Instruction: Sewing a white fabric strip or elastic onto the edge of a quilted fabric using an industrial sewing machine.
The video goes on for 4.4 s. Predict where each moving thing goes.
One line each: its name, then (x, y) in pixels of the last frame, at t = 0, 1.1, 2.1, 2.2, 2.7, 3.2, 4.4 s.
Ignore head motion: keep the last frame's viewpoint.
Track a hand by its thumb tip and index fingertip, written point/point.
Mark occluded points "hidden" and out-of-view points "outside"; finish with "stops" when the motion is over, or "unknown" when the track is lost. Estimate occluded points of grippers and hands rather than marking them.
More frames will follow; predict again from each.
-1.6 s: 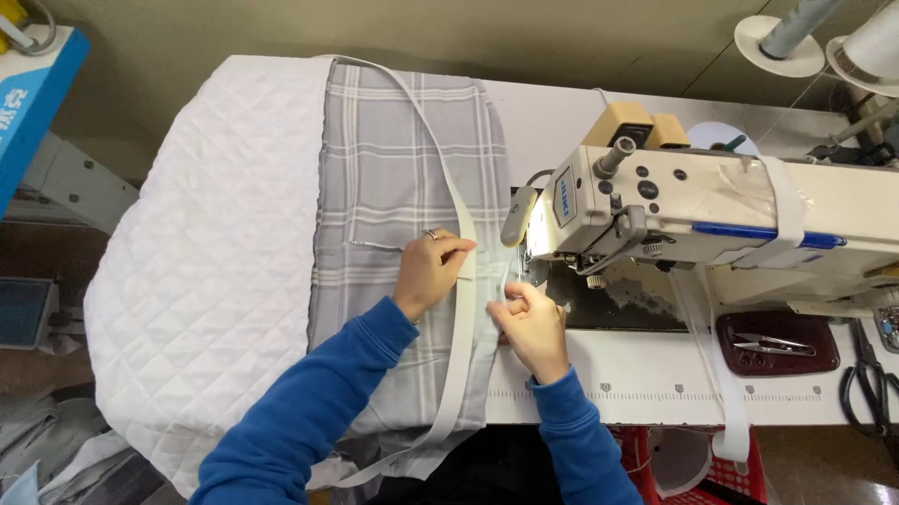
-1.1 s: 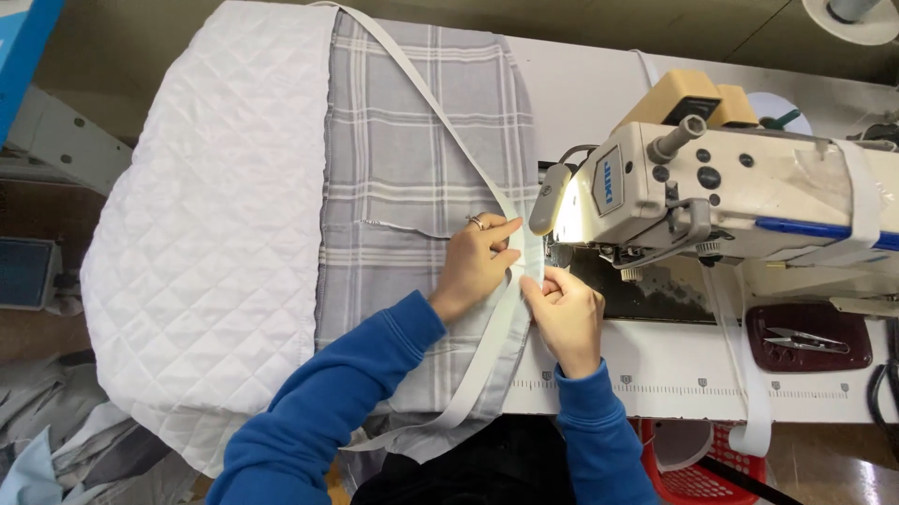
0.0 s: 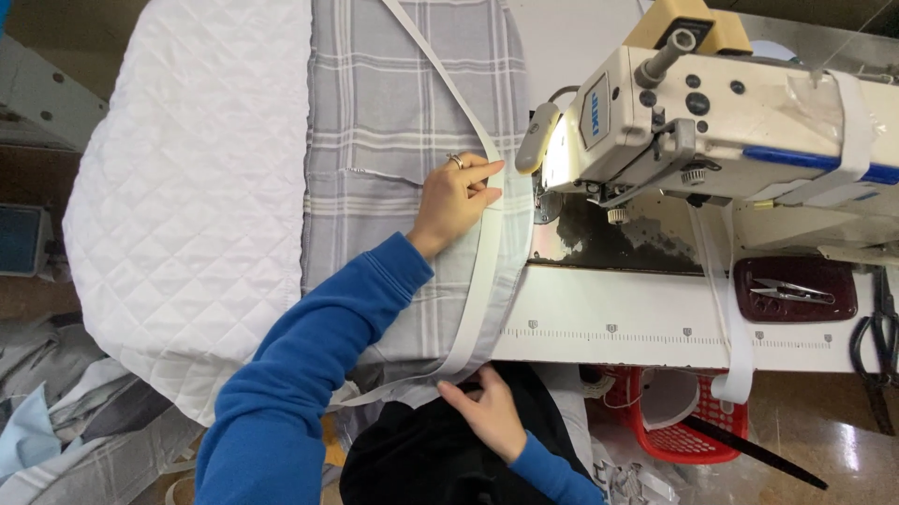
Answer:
white quilted cover with grey plaid skirt: (305, 196) (307, 185) (308, 189) (308, 189) (308, 194) (307, 194) (316, 180)
white elastic band loop: (492, 217) (500, 207) (492, 288) (492, 292) (486, 319) (482, 313) (488, 291)
left hand: (497, 192)/(502, 165) (492, 179)/(505, 146) (499, 175)/(494, 173) (495, 174)/(492, 171) (491, 174)/(485, 162) (490, 168)/(489, 160) (503, 190)/(508, 153)
right hand: (442, 385)/(456, 366) (512, 231)/(528, 219) (484, 246)/(496, 224) (487, 248)/(494, 228) (493, 256)/(485, 232) (487, 261)/(488, 225) (511, 251)/(486, 243)

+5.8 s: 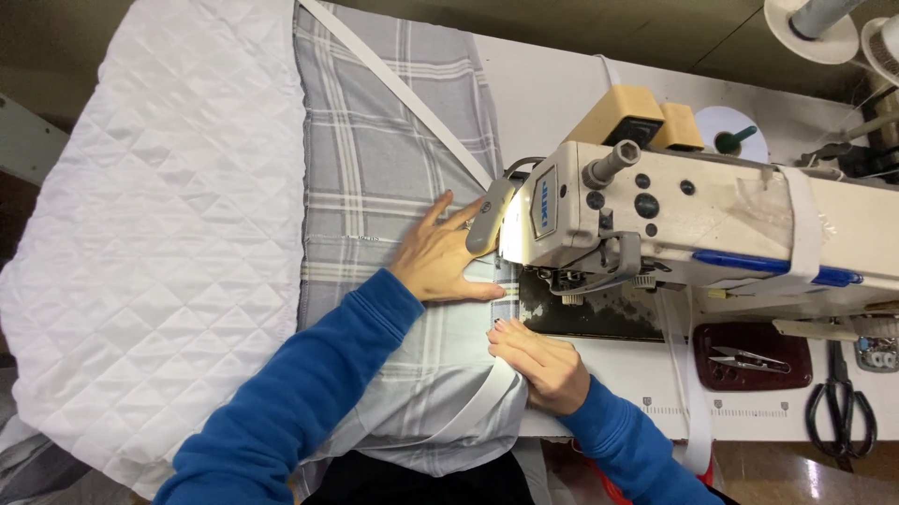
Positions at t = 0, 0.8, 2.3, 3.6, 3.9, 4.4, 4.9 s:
white quilted cover with grey plaid skirt: (288, 245) (293, 250) (299, 246) (277, 313) (292, 337) (300, 319) (297, 320)
white elastic band loop: (496, 382) (495, 379) (494, 374) (544, 461) (510, 462) (498, 450) (521, 468)
left hand: (504, 296)/(504, 242) (496, 282)/(507, 237) (458, 235)/(492, 211) (119, 175)/(50, 195) (96, 238)/(58, 254) (486, 492)/(492, 490) outside/(515, 482)
right hand: (498, 369)/(490, 346) (497, 374)/(491, 350) (494, 356)/(483, 338) outside outside outside/(530, 489) outside

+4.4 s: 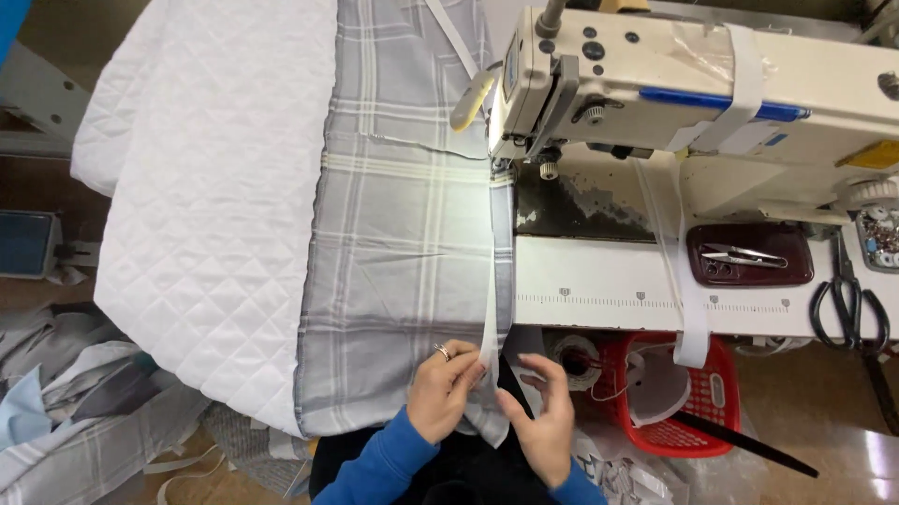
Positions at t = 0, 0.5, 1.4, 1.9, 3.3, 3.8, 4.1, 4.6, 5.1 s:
white quilted cover with grey plaid skirt: (312, 210) (310, 216) (312, 204) (314, 158) (335, 131) (309, 173) (304, 179) (304, 158) (307, 186)
white elastic band loop: (490, 330) (513, 351) (495, 381) (434, 7) (481, 252) (462, 233) (475, 258) (494, 294) (498, 313)
left hand: (479, 363)/(485, 365) (508, 385)/(509, 364) (478, 361)/(474, 360) (496, 156)/(490, 92) (516, 21)/outside (141, 199)/(116, 223) (35, 12)/(38, 43) (451, 295)/(426, 313) (487, 351)/(498, 333)
right hand: (504, 394)/(521, 368) (524, 391)/(532, 383) (496, 365)/(484, 353) (485, 375)/(475, 359) (494, 215)/(478, 205) (439, 327)/(443, 339) unknown

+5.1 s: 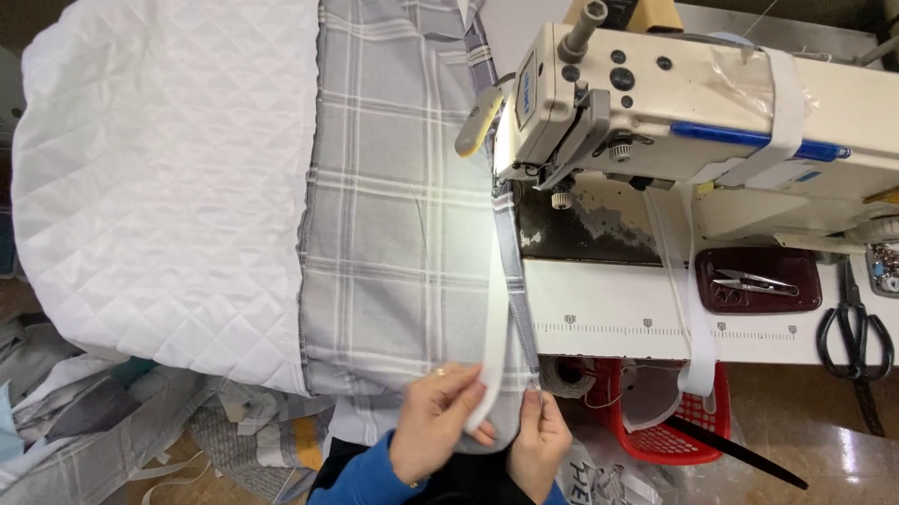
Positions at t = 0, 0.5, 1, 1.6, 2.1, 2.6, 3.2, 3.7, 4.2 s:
white quilted cover with grey plaid skirt: (288, 203) (299, 211) (300, 207) (296, 171) (306, 134) (322, 125) (292, 140) (293, 147) (266, 187)
white elastic band loop: (494, 344) (519, 358) (503, 436) (494, 409) (477, 337) (481, 292) (465, 301) (502, 273) (442, 306)
left hand: (483, 386)/(494, 364) (517, 397)/(525, 380) (509, 419)/(507, 434) (502, 171)/(501, 100) (481, 107)/(506, 93) (523, 53)/(505, 32) (185, 104)/(82, 86) outside (142, 64)/(45, 36)
right hand: (531, 388)/(518, 396) (532, 393)/(536, 385) (532, 412)/(507, 388) (500, 408)/(487, 375) (488, 314)/(482, 309) (500, 254)/(485, 241) (487, 250)/(478, 256) (526, 231)/(506, 241) (462, 379)/(458, 374)

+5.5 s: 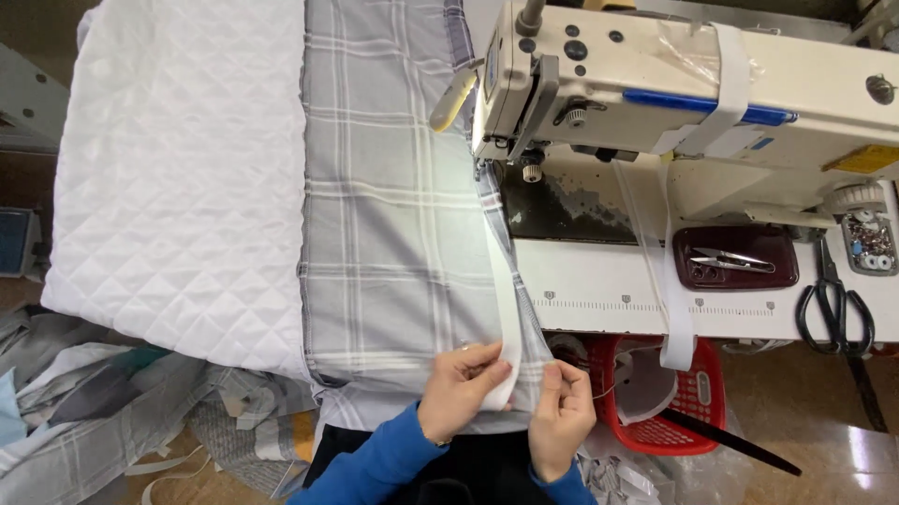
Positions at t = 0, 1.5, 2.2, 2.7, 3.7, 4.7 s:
white quilted cover with grey plaid skirt: (298, 196) (309, 206) (286, 142) (299, 113) (294, 127) (260, 138)
white elastic band loop: (508, 330) (515, 439) (483, 360) (460, 303) (450, 265) (409, 240)
left hand: (510, 364)/(516, 349) (531, 430)/(506, 436) (475, 142)/(482, 107) (508, 96)/(490, 74) (400, 68)/outside outside
right hand: (549, 366)/(547, 365) (520, 385)/(504, 371) (462, 374)/(445, 352) (457, 302)/(443, 291) (488, 230)/(456, 207) (323, 324)/(307, 324)

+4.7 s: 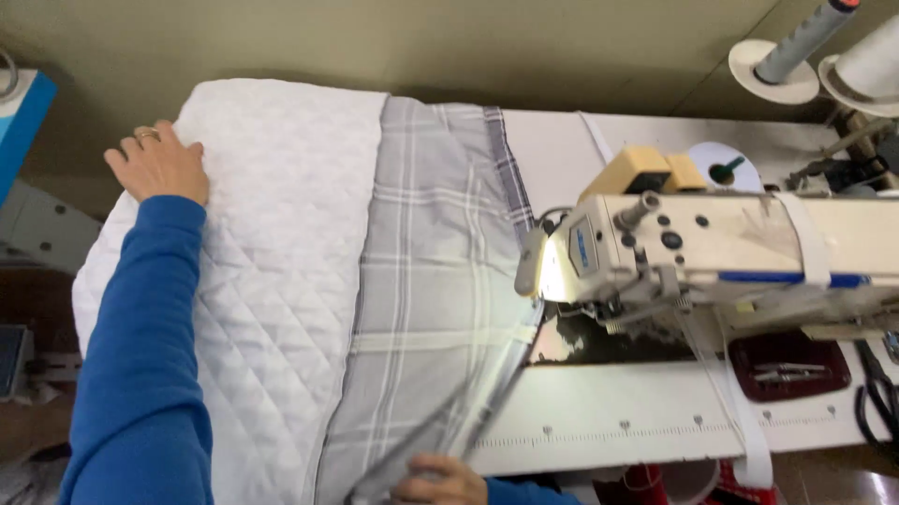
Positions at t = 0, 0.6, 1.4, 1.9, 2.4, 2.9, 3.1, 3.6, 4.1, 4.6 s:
white quilted cover with grey plaid skirt: (316, 288) (341, 337) (365, 373) (362, 363) (360, 366) (342, 338) (344, 342) (347, 339) (348, 347) (352, 310)
white elastic band loop: (485, 393) (561, 463) outside outside (567, 457) (549, 428) (547, 460) (545, 468) (565, 459) (562, 436)
left hand: (197, 144)/(159, 127) (446, 362)/(437, 370) outside outside outside (549, 393)/(538, 373) (557, 394)/(555, 382) (558, 417)/(558, 400) (566, 423)/(571, 419) (533, 293)/(536, 226)
right hand: outside/(389, 504) outside outside outside (558, 450)/(584, 400) (570, 383)/(572, 375) (559, 389)/(561, 381) (561, 405)/(552, 400) (565, 407)/(552, 390) (558, 403)/(549, 396)

